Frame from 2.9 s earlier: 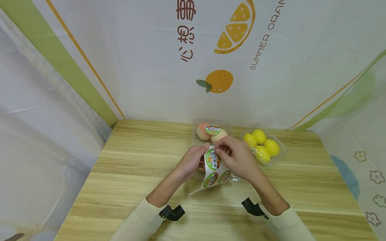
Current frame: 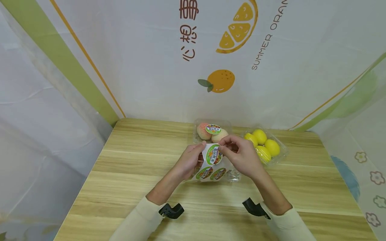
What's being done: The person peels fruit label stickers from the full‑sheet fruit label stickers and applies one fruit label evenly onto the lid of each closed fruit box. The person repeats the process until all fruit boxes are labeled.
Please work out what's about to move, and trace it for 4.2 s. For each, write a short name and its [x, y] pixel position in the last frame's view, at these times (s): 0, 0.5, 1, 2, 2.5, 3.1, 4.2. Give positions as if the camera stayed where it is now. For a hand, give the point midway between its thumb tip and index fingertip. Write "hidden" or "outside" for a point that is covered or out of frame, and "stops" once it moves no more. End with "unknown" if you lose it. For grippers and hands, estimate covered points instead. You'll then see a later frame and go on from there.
white sheet of fruit labels: [210, 167] [209, 166] [208, 165] [198, 162] [184, 165] [170, 172] [156, 173]
oval fruit label sticker: [213, 155] [214, 154] [215, 154] [224, 154] stops
left hand: [206, 148] [204, 148] [201, 146] [182, 145] [165, 146] [145, 152] [127, 150]
right hand: [217, 148] [217, 148] [219, 148] [228, 148] stops

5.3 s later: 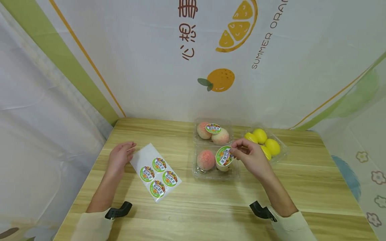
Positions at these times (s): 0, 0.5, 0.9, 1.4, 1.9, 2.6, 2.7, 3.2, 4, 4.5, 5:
oval fruit label sticker: [225, 156] [222, 157] [219, 159] [219, 161] [219, 160] [216, 148] [216, 148] [217, 147] [218, 147] [218, 149] [219, 151]
left hand: [129, 143] [169, 139] [200, 147] [211, 156] [212, 157] [207, 147] [207, 146] [207, 147] [209, 152] stops
right hand: [228, 150] [225, 151] [221, 151] [219, 153] [218, 152] [218, 154] [216, 155] [218, 155] [222, 151] stops

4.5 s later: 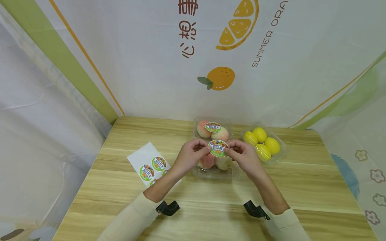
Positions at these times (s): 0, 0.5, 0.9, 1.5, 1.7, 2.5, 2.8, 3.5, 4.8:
oval fruit label sticker: [218, 148] [219, 150] [218, 153] [217, 156] stops
left hand: [208, 149] [207, 152] [207, 155] [207, 157] [207, 158] [205, 161] [206, 161] [206, 161] [197, 155]
right hand: [222, 151] [222, 151] [222, 153] [221, 157] [221, 158] [219, 160] [218, 160] [219, 159] [230, 155]

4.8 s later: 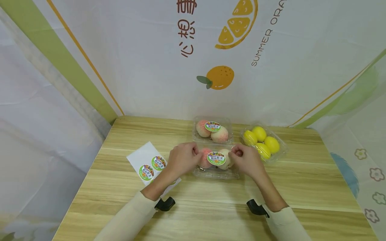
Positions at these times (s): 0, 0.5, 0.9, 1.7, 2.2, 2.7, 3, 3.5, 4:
oval fruit label sticker: [217, 158] [217, 158] [217, 158] [216, 158] [212, 158] [207, 157] [204, 157] [197, 156] [192, 155]
clear box with pink and pale peaches: [216, 162] [216, 162] [216, 162] [216, 161] [213, 161] [208, 160] [204, 160] [199, 159] [194, 158]
left hand: [196, 155] [190, 154] [189, 158] [189, 160] [186, 159] [181, 158] [178, 156] [172, 154] [168, 150]
right hand: [229, 155] [237, 156] [238, 160] [237, 162] [234, 163] [229, 163] [226, 164] [219, 165] [213, 166]

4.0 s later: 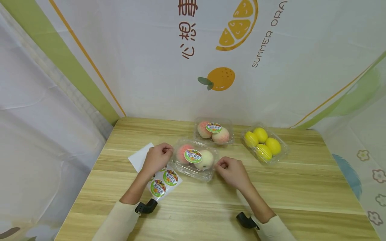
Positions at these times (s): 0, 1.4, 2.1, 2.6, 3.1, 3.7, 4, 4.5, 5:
oval fruit label sticker: [193, 156] [179, 149] [172, 145] [169, 142] [167, 140] [168, 137] [167, 135] [167, 132] [167, 131]
clear box with pink and pale peaches: [195, 159] [182, 152] [176, 148] [173, 146] [170, 142] [169, 140] [169, 138] [168, 135] [167, 134]
left hand: [169, 150] [159, 138] [153, 134] [149, 133] [145, 134] [143, 136] stops
right hand: [214, 167] [196, 167] [187, 164] [184, 161] [182, 156] [183, 150] [184, 149] [187, 143] [186, 141]

